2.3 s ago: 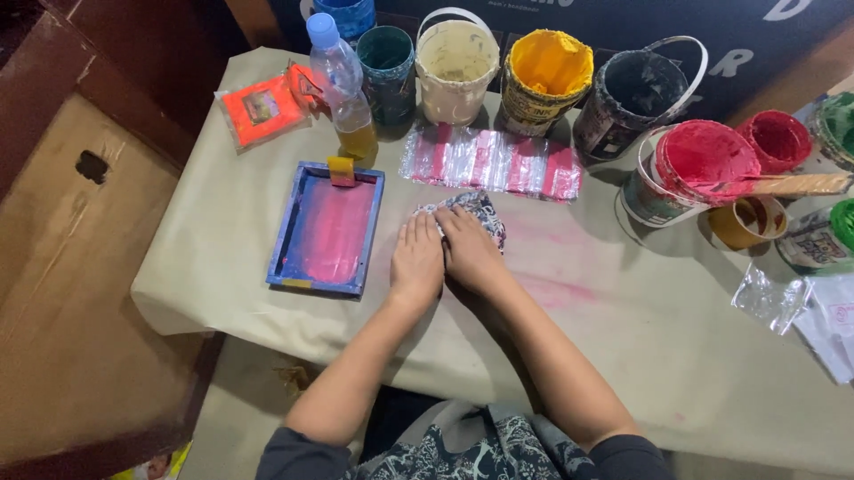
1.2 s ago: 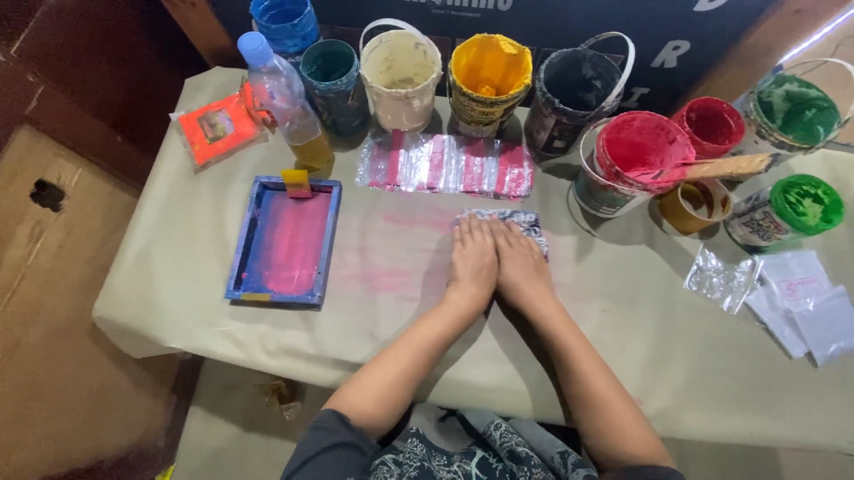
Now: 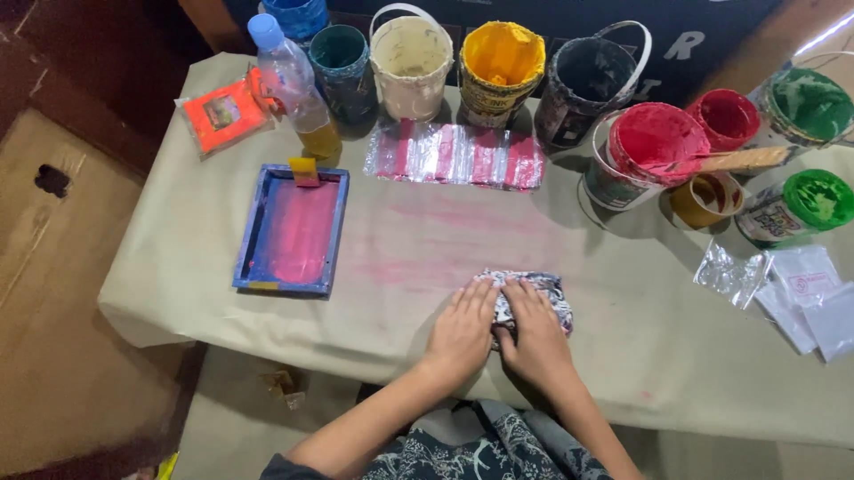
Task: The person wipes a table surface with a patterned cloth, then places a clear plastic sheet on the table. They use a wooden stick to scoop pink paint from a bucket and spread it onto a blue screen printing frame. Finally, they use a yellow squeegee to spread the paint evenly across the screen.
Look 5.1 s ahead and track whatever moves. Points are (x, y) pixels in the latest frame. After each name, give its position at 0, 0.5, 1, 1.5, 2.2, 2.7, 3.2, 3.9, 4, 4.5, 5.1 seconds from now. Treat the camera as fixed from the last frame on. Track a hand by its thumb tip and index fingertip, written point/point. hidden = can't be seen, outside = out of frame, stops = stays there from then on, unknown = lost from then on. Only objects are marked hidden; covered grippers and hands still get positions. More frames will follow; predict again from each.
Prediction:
black and white patterned cloth: (524, 301) (441, 285) (429, 290) (508, 301) (594, 301) (522, 301) (470, 287) (411, 227) (413, 222) (499, 218) (621, 245)
left hand: (483, 330)/(499, 286) (404, 311)/(409, 277) (399, 315)/(397, 287) (483, 325)/(487, 290) (573, 317)/(586, 289) (495, 316)/(504, 281) (439, 306)/(447, 269) (388, 253)/(381, 224) (396, 244)/(390, 213) (480, 232)/(480, 205) (600, 243)/(604, 222)
right hand: (499, 333)/(502, 289) (426, 317)/(418, 278) (414, 322)/(403, 285) (496, 334)/(495, 290) (577, 335)/(590, 293) (503, 328)/(509, 284) (454, 315)/(456, 270) (396, 254)/(386, 223) (403, 247)/(395, 215) (485, 244)/(483, 207) (595, 258)/(606, 227)

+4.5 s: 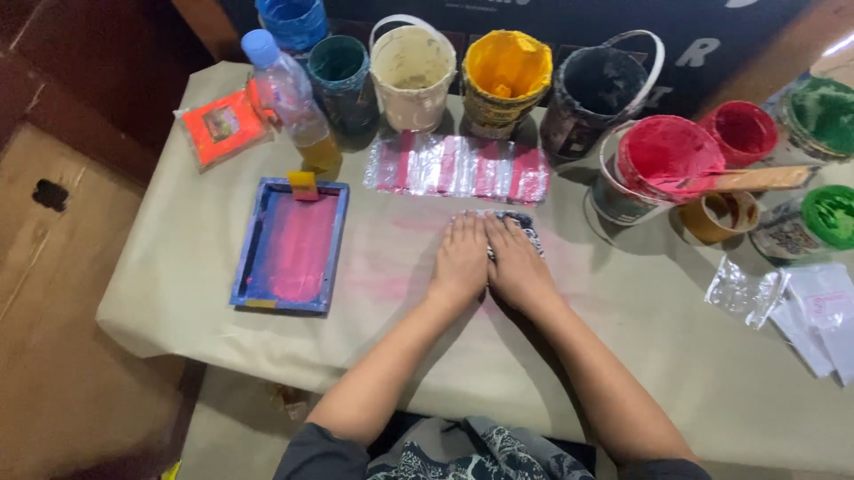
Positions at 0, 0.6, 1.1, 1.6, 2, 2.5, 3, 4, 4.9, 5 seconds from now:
black and white patterned cloth: (499, 235) (623, 262) (601, 297) (470, 274) (461, 315) (639, 341) (763, 371) (780, 379) stops
clear plastic sheet: (745, 291) (745, 291) (745, 291) (745, 291) (745, 291) (745, 291) (752, 299) (661, 281) (490, 268) (486, 270)
left hand: (480, 248)/(480, 220) (604, 260)/(608, 238) (571, 306)/(584, 273) (432, 298)/(436, 268) (427, 344)/(427, 303) (606, 338)/(628, 313) (758, 332)/(762, 321) (643, 288)/(646, 269) (428, 226)/(421, 223) (425, 231)/(417, 227)
right hand: (485, 260)/(484, 221) (599, 275)/(611, 242) (574, 321)/(590, 276) (449, 305)/(444, 264) (451, 348)/(438, 304) (616, 361)/(631, 316) (743, 387)/(776, 357) (672, 301)/(673, 296) (578, 264)/(573, 265) (580, 263)/(578, 264)

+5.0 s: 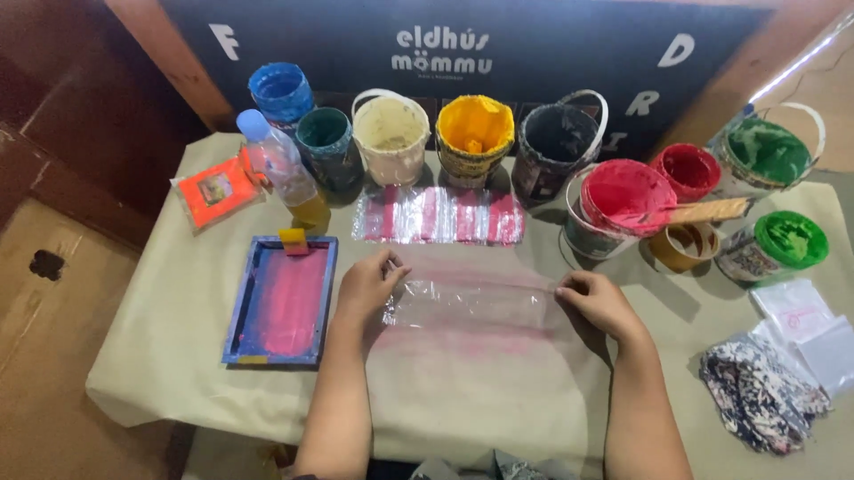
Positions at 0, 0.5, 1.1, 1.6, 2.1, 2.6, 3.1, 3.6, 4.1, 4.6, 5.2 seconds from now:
left hand: (409, 271)/(401, 268) (411, 296)/(411, 277) (390, 293)/(396, 277) (376, 300)/(392, 278) (371, 307)/(393, 274) (369, 301)/(386, 278) (370, 304)/(388, 284) (449, 326)/(455, 290) (410, 322)/(417, 288) (395, 327)/(400, 292) (394, 327)/(399, 292)
right hand: (558, 292)/(557, 293) (561, 302)/(554, 286) (560, 308)/(553, 287) (543, 312)/(534, 288) (540, 313)/(532, 290) (542, 310)/(531, 293) (543, 311)/(533, 294) (491, 336)/(484, 294) (524, 329)/(510, 297) (545, 311)/(536, 287) (541, 321)/(532, 293)

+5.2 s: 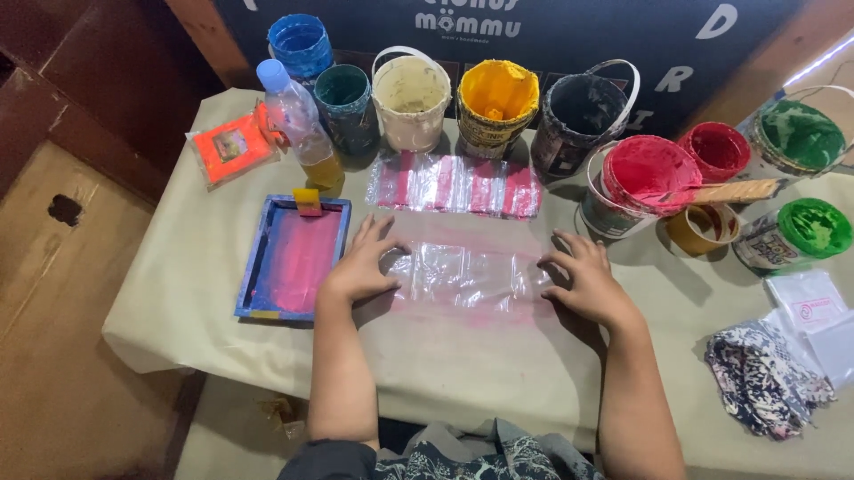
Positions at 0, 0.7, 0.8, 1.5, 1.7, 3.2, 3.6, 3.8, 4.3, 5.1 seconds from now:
clear plastic sheet: (468, 277) (467, 280) (466, 282) (448, 268) stops
blue screen printing frame: (294, 259) (294, 259) (294, 259) (292, 258) (288, 258) (564, 293) (554, 290) (551, 292) (547, 293) (540, 292)
small yellow squeegee: (307, 201) (307, 201) (307, 201) (296, 201) (296, 201) (564, 227) (555, 226) (552, 227) (548, 229) (540, 229)
left hand: (401, 289)/(408, 256) (395, 289)/(401, 257) (402, 276)/(404, 253) (267, 236)/(258, 220) (238, 258)/(239, 246) (513, 311)/(509, 288) (501, 309)/(498, 286) (498, 311)/(496, 286) (494, 311)/(491, 287) (487, 312)/(486, 290)
right hand: (548, 293)/(541, 265) (547, 294)/(543, 265) (547, 292)/(542, 264) (450, 264)/(440, 241) (351, 294)/(343, 260) (617, 310)/(621, 288) (605, 308)/(605, 288) (604, 310)/(599, 291) (600, 312)/(596, 292) (591, 311)/(586, 292)

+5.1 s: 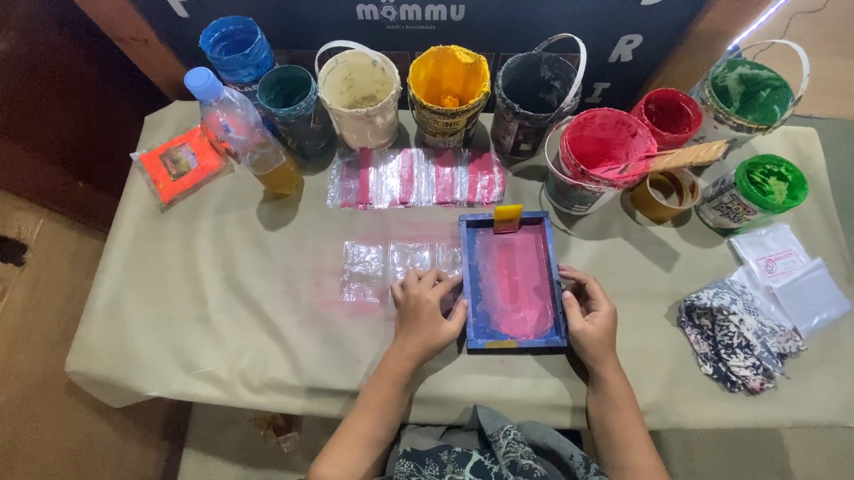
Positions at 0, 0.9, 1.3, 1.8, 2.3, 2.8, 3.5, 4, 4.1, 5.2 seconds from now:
wooden paint stick: (669, 159) (669, 159) (669, 159) (669, 159) (659, 160) (636, 157) (663, 158) (659, 160) (664, 167) (717, 168)
left hand: (464, 306)/(461, 284) (466, 306)/(457, 276) (465, 307)/(462, 275) (474, 295)/(476, 266) (541, 189)/(546, 157) (560, 188)/(553, 185) (554, 196)/(545, 166) (545, 192)/(535, 162) stops
right hand: (566, 293)/(559, 275) (562, 295)/(558, 275) (561, 295)/(558, 276) (613, 267)/(612, 248) (677, 150)/(700, 135) (675, 143)/(658, 137) (709, 148)/(695, 133) (706, 138)/(690, 127) (726, 140)/(716, 130) (820, 172)/(815, 157)

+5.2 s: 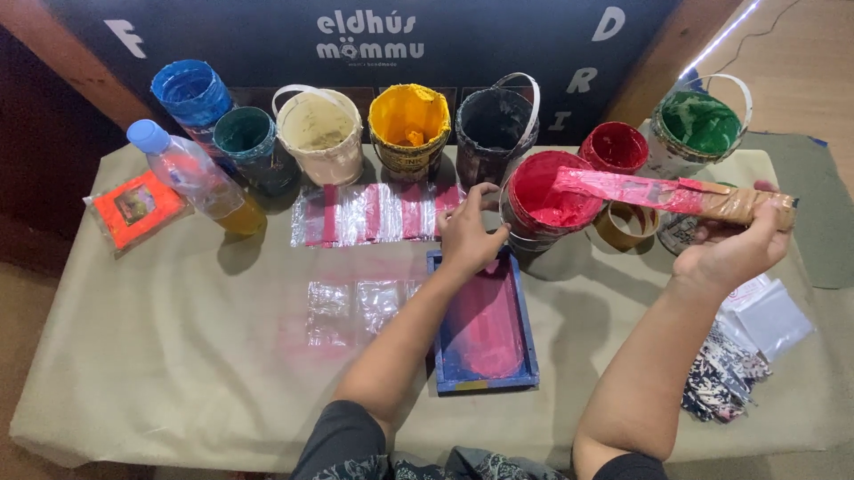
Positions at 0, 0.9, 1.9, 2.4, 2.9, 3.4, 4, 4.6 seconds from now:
wooden paint stick: (674, 196) (574, 247) (548, 257) (574, 247) (546, 259) (544, 257) (554, 253) (566, 251)
left hand: (509, 225)/(496, 192) (506, 227)/(491, 187) (459, 201)/(463, 188) (449, 197)/(452, 182) (453, 198)/(456, 183) (454, 211)/(456, 206) stops
right hand: (765, 205)/(760, 189) (637, 219)/(621, 204) (593, 246)/(571, 236) (647, 239)/(627, 220) (592, 244)/(570, 235) (591, 244)/(569, 233) (602, 242)/(584, 230) (623, 238)/(606, 224)

